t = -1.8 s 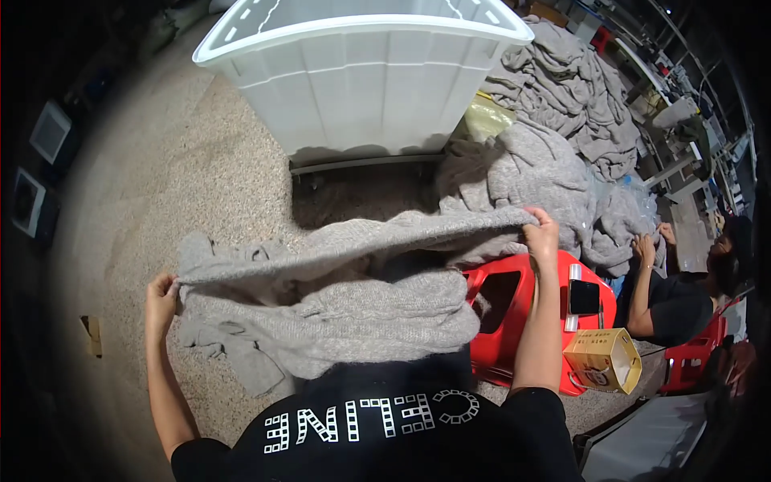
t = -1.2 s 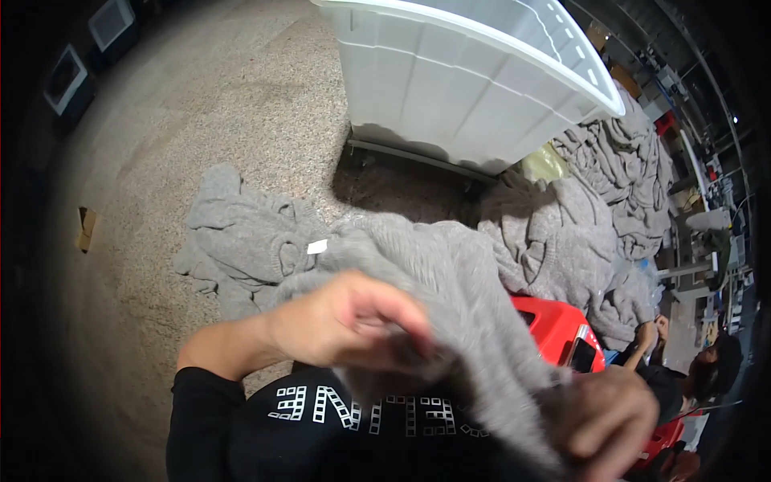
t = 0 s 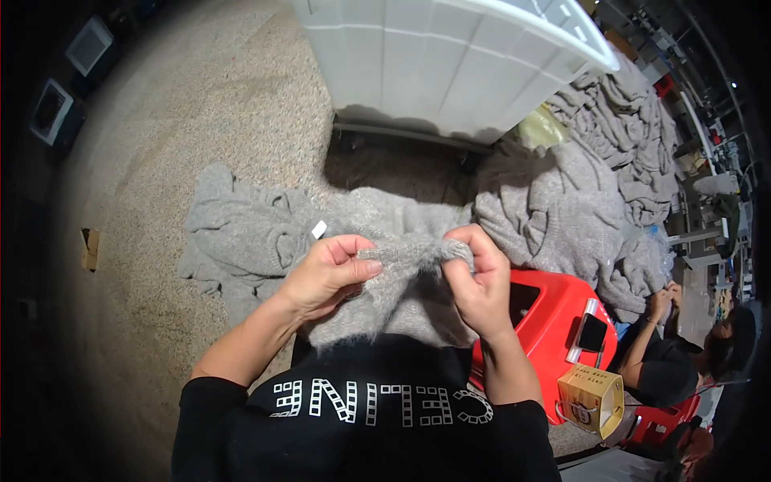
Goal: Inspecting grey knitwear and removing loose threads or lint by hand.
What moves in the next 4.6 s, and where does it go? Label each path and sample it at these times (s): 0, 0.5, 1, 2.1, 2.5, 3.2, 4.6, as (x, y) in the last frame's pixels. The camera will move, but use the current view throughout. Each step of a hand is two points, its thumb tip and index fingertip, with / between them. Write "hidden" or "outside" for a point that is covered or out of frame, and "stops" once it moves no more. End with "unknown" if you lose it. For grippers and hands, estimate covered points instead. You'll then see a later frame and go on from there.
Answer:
grey knit sweater: (395, 265) (392, 334) (406, 277) (407, 265) (407, 262) (399, 260) (396, 271)
left hand: (374, 272)/(381, 255) (353, 353)/(391, 322) (381, 280)/(390, 265) (385, 280)/(393, 262) (366, 286)/(387, 276) (378, 275)/(392, 268) (369, 271)/(388, 253)
right hand: (446, 261)/(439, 246) (448, 312)/(441, 298) (423, 274)/(415, 257) (405, 289)/(403, 277) (412, 288)/(402, 275) (414, 274)/(411, 261) (439, 254)/(437, 240)

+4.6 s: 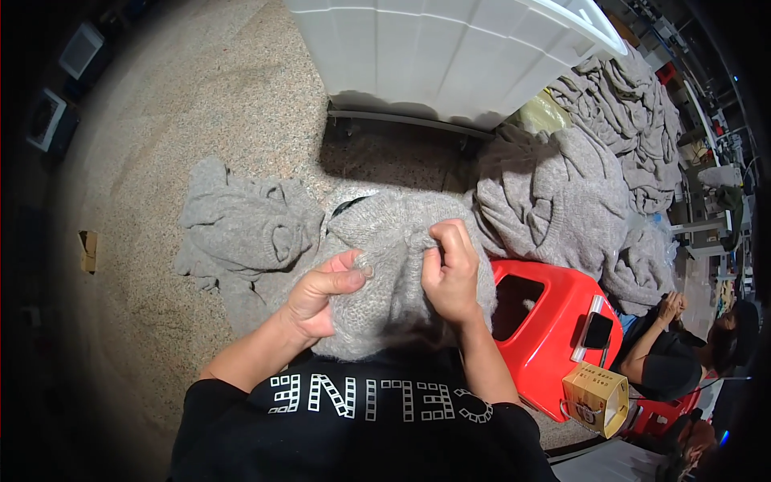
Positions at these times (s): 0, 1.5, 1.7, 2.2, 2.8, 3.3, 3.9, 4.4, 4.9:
grey knit sweater: (392, 271) (405, 257) (405, 257) (405, 254) (408, 256) (408, 255) (401, 253) stops
left hand: (361, 274)/(383, 252) (392, 276)/(394, 261) (388, 274)/(384, 257) (374, 277)/(391, 269) (372, 285)/(385, 287) (364, 270)/(379, 270) (359, 262)/(375, 245) (362, 272)/(374, 259) (363, 270)/(373, 255)
right hand: (439, 250)/(436, 236) (416, 286)/(410, 274) (412, 287)/(405, 273) (416, 277)/(407, 261) (411, 301)/(403, 281) (402, 285)/(392, 267) (405, 282)/(401, 262) (400, 291)/(397, 269) (404, 288)/(397, 268)

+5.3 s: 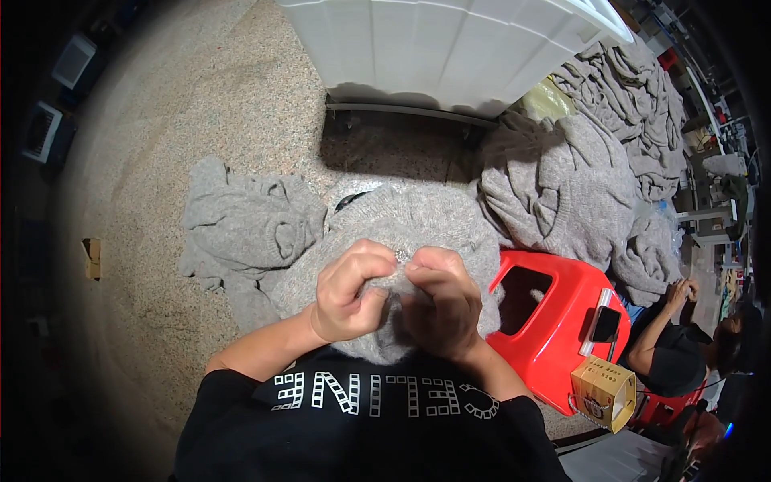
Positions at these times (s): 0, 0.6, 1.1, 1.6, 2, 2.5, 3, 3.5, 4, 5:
grey knit sweater: (400, 253) (394, 261) (390, 263) (393, 263) (392, 266) (392, 267) (392, 269) (389, 268) stops
left hand: (378, 281)/(390, 267) (352, 253)/(360, 248) (349, 253)/(377, 232) (355, 246)/(373, 243) (362, 264)/(369, 254) (362, 254)/(383, 247) (364, 266)/(372, 257) (360, 258)/(384, 248) (357, 254)/(370, 244) (299, 213)/(322, 205)
right hand: (409, 288)/(410, 267) (459, 259)/(449, 236) (458, 255)/(451, 236) (466, 247)/(459, 227) (470, 251)/(465, 231) (459, 245)/(455, 229) (470, 242)/(466, 224) (455, 247)/(449, 232) (459, 244)/(457, 231) (479, 268)/(475, 246)

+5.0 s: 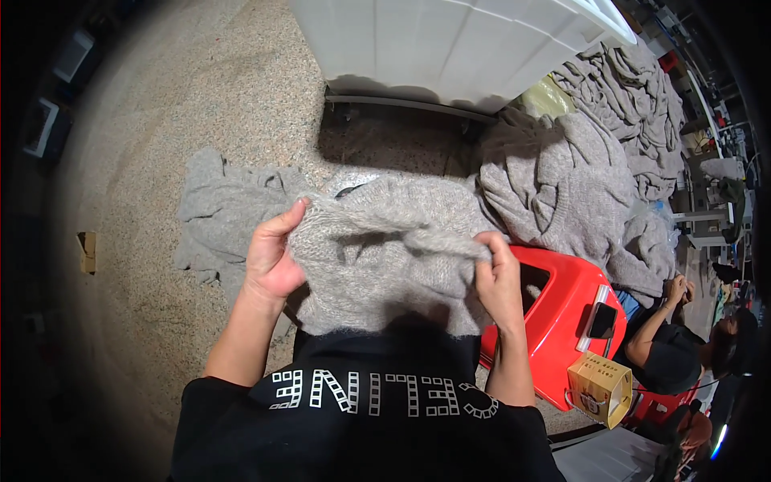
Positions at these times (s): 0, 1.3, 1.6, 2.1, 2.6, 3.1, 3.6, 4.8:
grey knit sweater: (392, 255) (409, 246) (406, 245) (411, 244) (420, 243) (415, 241) (406, 238) (392, 255)
left hand: (300, 204)/(324, 196) (372, 285)/(387, 275) (358, 280)/(379, 280) (362, 272)/(379, 273) (365, 264)/(383, 257) (373, 252)/(379, 248) (380, 259)/(392, 258) (340, 223)/(354, 212)
right hand: (479, 262)/(476, 240) (418, 290)/(406, 264) (412, 301)/(390, 277) (415, 287)/(396, 272) (403, 285)/(403, 261) (411, 266)/(402, 250) (412, 276)/(408, 248) (462, 247)/(463, 223)

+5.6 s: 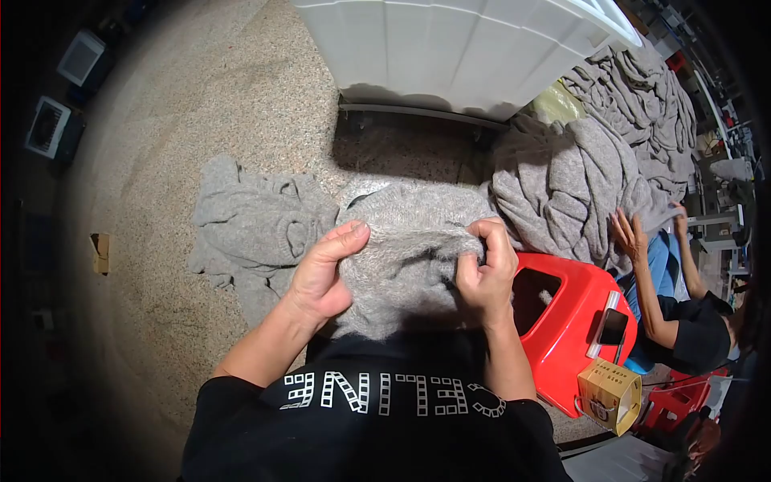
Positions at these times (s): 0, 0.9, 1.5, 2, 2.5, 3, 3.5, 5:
left hand: (367, 227)/(386, 222) (384, 260)/(410, 238) (378, 248)/(401, 240) (352, 241)/(386, 238) (342, 216)/(359, 210) (401, 262)/(406, 256) (392, 272)/(396, 257) (392, 267)/(400, 260)
right hand: (472, 251)/(474, 232) (456, 245)/(453, 230) (459, 244)/(457, 228) (443, 246)/(440, 230) (501, 267)/(497, 244) (426, 287)/(418, 276) (424, 287)/(416, 262) (429, 281)/(423, 262)

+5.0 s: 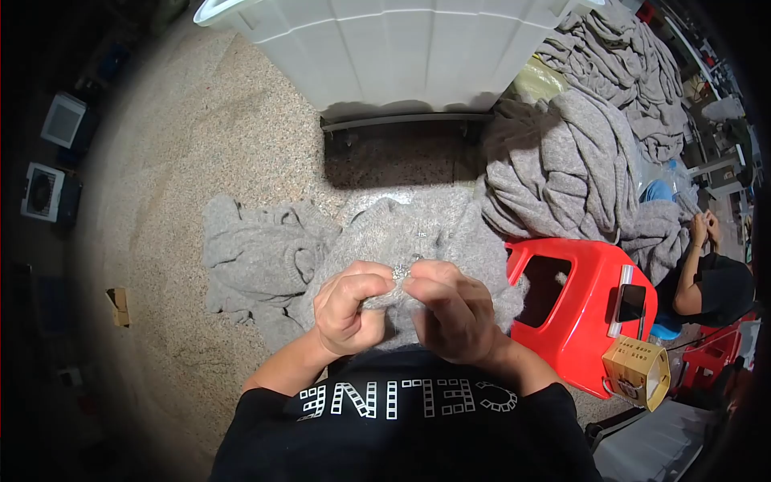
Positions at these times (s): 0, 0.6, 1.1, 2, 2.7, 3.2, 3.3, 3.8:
grey knit sweater: (416, 259) (430, 276) (332, 236) (242, 266) stops
grey knit sweater: (572, 166) (572, 166) (572, 166) (572, 166) (435, 127) (461, 206) (472, 196) (465, 207)
left hand: (382, 291)/(386, 284) (396, 247)/(392, 207) (134, 207)/(132, 184) (315, 221)/(316, 201) unknown
right hand: (421, 299)/(407, 284) (388, 350)/(372, 345) (516, 188)/(526, 164) (601, 150)/(607, 154) (670, 219)/(669, 179) unknown

